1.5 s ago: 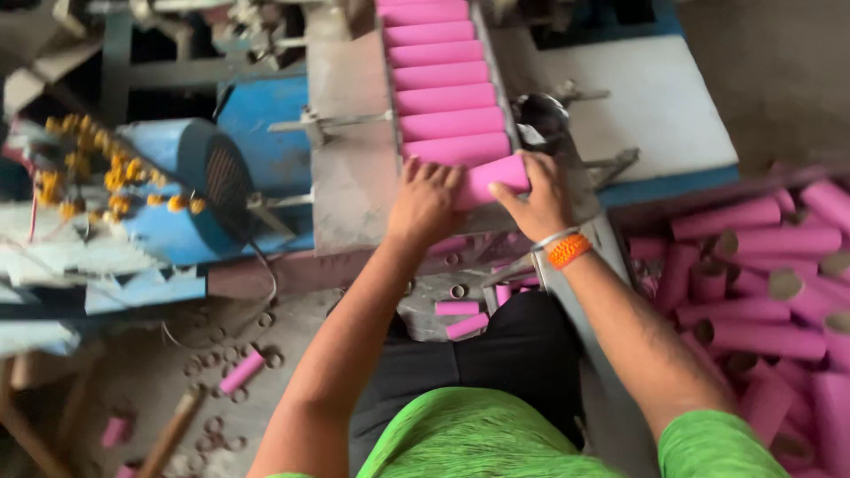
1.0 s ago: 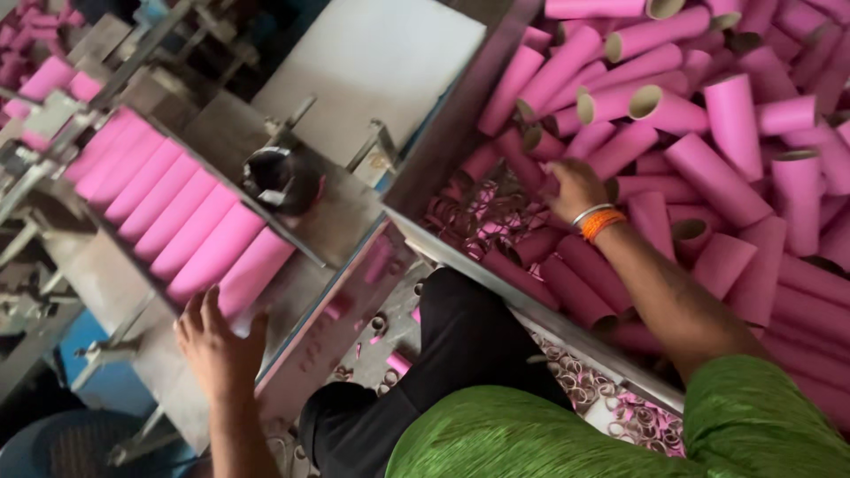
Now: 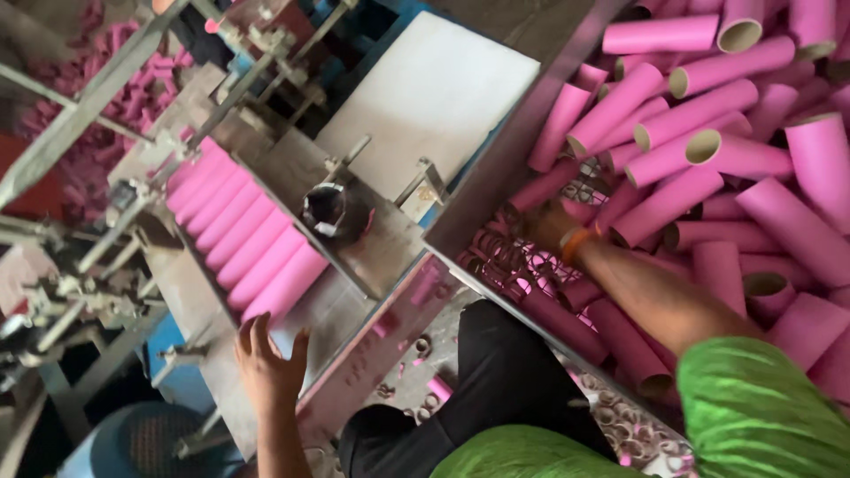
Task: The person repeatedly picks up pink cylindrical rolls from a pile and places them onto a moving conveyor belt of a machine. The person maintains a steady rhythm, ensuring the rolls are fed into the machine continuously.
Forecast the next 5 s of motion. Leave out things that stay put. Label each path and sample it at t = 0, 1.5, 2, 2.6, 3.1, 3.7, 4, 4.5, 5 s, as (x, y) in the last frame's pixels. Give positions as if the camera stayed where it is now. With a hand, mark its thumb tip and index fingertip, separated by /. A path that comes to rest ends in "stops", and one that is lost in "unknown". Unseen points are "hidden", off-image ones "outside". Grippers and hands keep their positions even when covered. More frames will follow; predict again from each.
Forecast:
pink cardboard roll: hidden (296, 310) (277, 304) (279, 302) (249, 288) (249, 288) (249, 288) hidden hidden
pair of pink cardboard rolls: hidden hidden (615, 217) (587, 210) (350, 235) (279, 317) (284, 308) (293, 279) (283, 284)
left hand: (304, 332)/(266, 314) (300, 340)/(255, 316) (276, 331)/(239, 321) (278, 330)/(242, 316) (271, 354)/(228, 338) (312, 345)/(284, 323) (298, 351)/(254, 322) (294, 331)/(259, 319) (286, 332)/(253, 325)
right hand: (533, 225)/(530, 217) (583, 265)/(586, 256) (623, 212)/(654, 178) (589, 204)/(585, 196) (416, 179)/(409, 151) (380, 244)/(380, 231) (558, 279)/(562, 265) (659, 264)/(662, 247) (641, 236)/(639, 233)

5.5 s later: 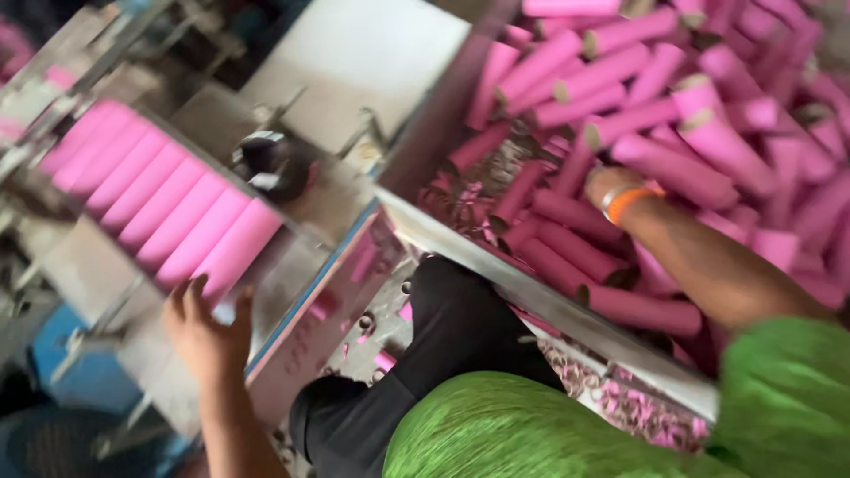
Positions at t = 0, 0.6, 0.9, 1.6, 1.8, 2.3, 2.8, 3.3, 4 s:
pair of pink cardboard rolls: (223, 244) (49, 337) (49, 337) hidden hidden hidden hidden hidden hidden
pair of pink cardboard rolls: hidden (330, 174) (274, 240) (231, 275) (218, 268) (213, 249) (196, 256) (176, 243) (164, 231)
pair of pink cardboard rolls: hidden hidden hidden (635, 209) (635, 209) (623, 195) (366, 121) (257, 157) (221, 266)
left hand: (245, 291)/(203, 276) (255, 336)/(186, 308) (272, 299)/(231, 272) (247, 323)/(203, 308) (241, 315)/(188, 307) (243, 305)/(199, 294) (220, 314)/(163, 297) (221, 309)/(161, 295) (259, 338)/(197, 300)
right hand: (590, 169)/(591, 171) (307, 140)/(295, 116) (257, 215)/(250, 198) (613, 213)/(628, 197) (650, 222)/(709, 196) (664, 199)/(672, 190) (397, 66)/(386, 57) (214, 120)/(204, 120) (228, 198)/(223, 190)

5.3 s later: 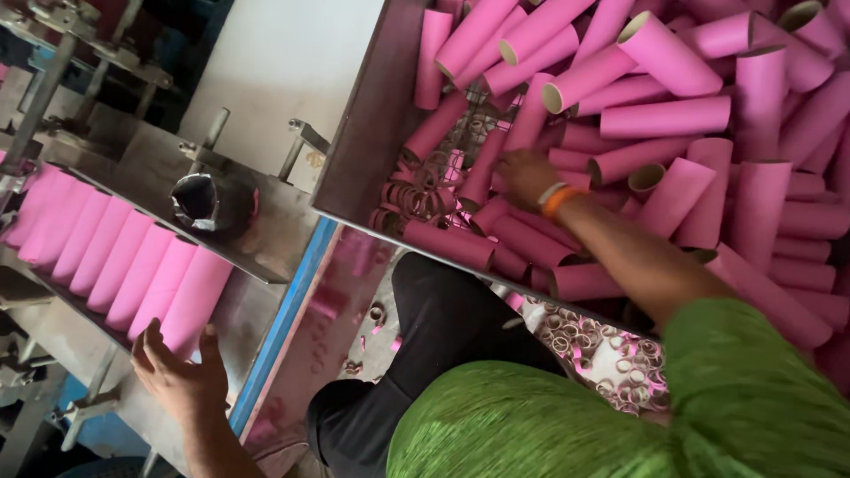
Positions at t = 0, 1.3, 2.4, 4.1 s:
pair of pink cardboard rolls: (181, 295) (105, 313) hidden hidden
pair of pink cardboard rolls: hidden (364, 127) (177, 300) (95, 330)
left hand: (213, 326)/(155, 326) (208, 347)/(143, 336) (206, 345)/(152, 346) (194, 360)/(139, 356)
right hand: (510, 192)/(499, 170) (406, 74)/(399, 69) (593, 163)/(592, 150) (337, 106)/(335, 90)

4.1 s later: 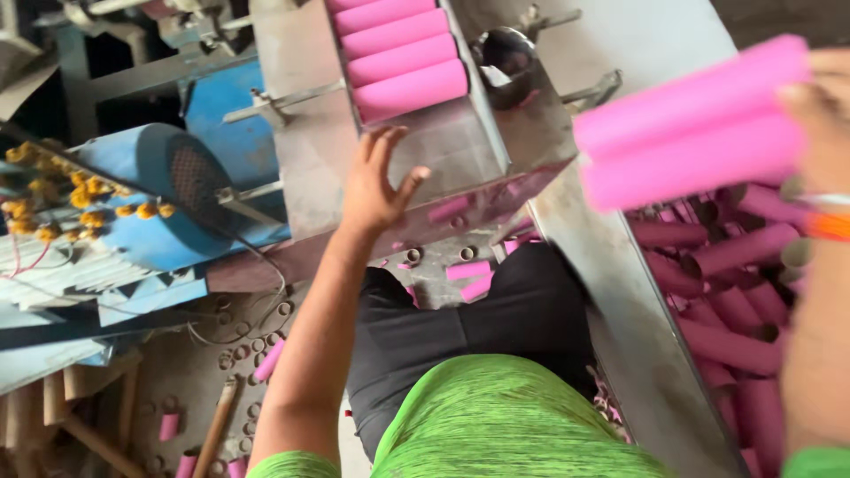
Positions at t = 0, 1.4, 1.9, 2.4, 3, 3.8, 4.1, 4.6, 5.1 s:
pair of pink cardboard rolls: (693, 126) (422, 105) (426, 90) (422, 89) (426, 66) hidden hidden hidden hidden
pair of pink cardboard rolls: hidden hidden (726, 256) (697, 111) (451, 143) (452, 136) (448, 103) (448, 96) (414, 110)
pair of pink cardboard rolls: hidden hidden hidden hidden hidden (679, 255) (683, 252) (648, 229) (701, 143)
left hand: (429, 169)/(402, 124) (422, 168)/(407, 128) (437, 156)/(416, 114) (455, 169)/(423, 115) (436, 197)/(427, 150) (444, 183)/(435, 131) (442, 180)/(432, 133) (453, 176)/(432, 128) (495, 205)/(469, 133)
right hand: (782, 120)/(789, 106) (633, 262)/(649, 240) (710, 256)/(708, 248) (754, 171)/(750, 166) (567, 123)/(562, 103) (636, 288)/(638, 266) (684, 261)/(685, 272) (656, 273)/(648, 259) (749, 151)/(749, 134)

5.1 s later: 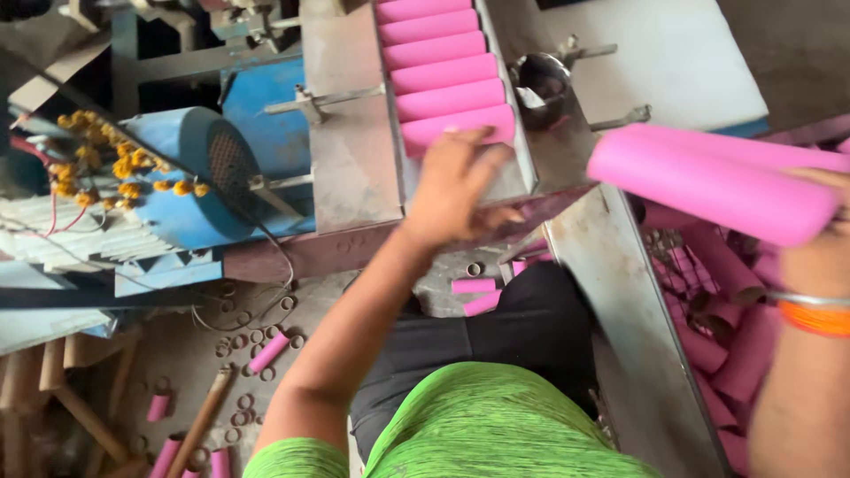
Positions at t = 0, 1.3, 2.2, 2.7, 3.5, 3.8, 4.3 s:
pair of pink cardboard rolls: (724, 179) (482, 149) (464, 111) (459, 116) hidden hidden hidden
pink cardboard roll: hidden hidden (673, 213) (475, 175) (474, 142) (479, 135) (463, 138)
pink cardboard roll: hidden hidden hidden hidden (712, 274) (793, 208) (476, 182)
left hand: (520, 215)/(504, 143) (462, 197)/(465, 152) (476, 210)/(454, 133) (458, 205)/(454, 162) (463, 197)/(462, 154) (470, 198)/(458, 151) (459, 208)/(459, 156)
right hand: (771, 192)/(772, 175) (708, 239)/(718, 220) (672, 235)/(686, 195) (544, 202)/(540, 177) (747, 280)/(756, 264) (842, 244)/outside (507, 183)/(520, 161)

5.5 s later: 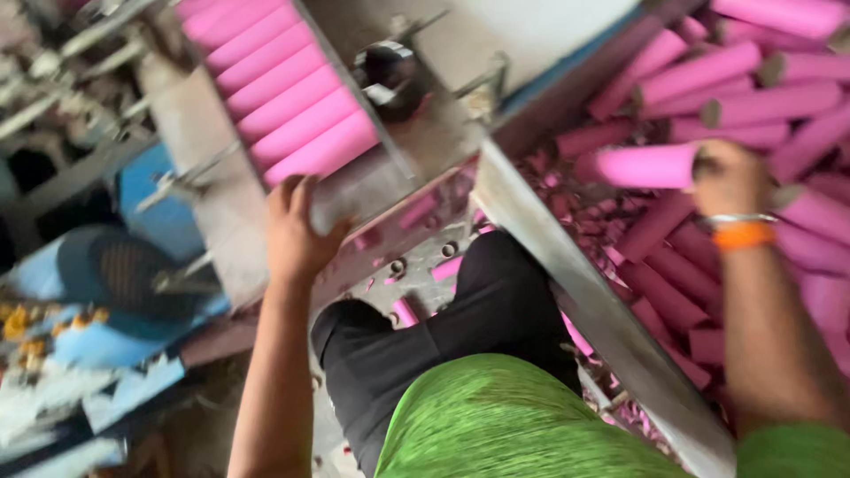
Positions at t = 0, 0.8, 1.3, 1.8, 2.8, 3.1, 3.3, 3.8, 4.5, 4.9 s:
pink cardboard roll: (321, 151) (305, 128) hidden hidden hidden hidden hidden hidden hidden hidden
pink cardboard roll: (647, 167) (353, 181) (330, 150) (322, 156) (313, 125) hidden hidden hidden hidden hidden
pink cardboard roll: hidden hidden (602, 197) (650, 168) (334, 167) (314, 155) (317, 153) (306, 128) (306, 128) hidden
pink cardboard roll: hidden hidden hidden hidden hidden hidden hidden (452, 114) (346, 167) (325, 160)
left hand: (347, 220)/(313, 175) (350, 221)/(321, 176) (348, 222)/(318, 168) (346, 222)/(311, 174) (333, 207)/(301, 160) (329, 204)/(300, 161) (330, 203)/(300, 157) (356, 224)/(309, 152) (334, 206)/(310, 159) (329, 210)/(301, 163)
right hand: (701, 164)/(694, 150) (489, 134)/(486, 123) (585, 239)/(623, 213) (694, 168)/(699, 167) (655, 190)/(662, 178) (644, 298)/(658, 264) (622, 293)/(635, 247) (501, 113)/(519, 98) (679, 186)/(693, 181) (585, 253)/(601, 225)

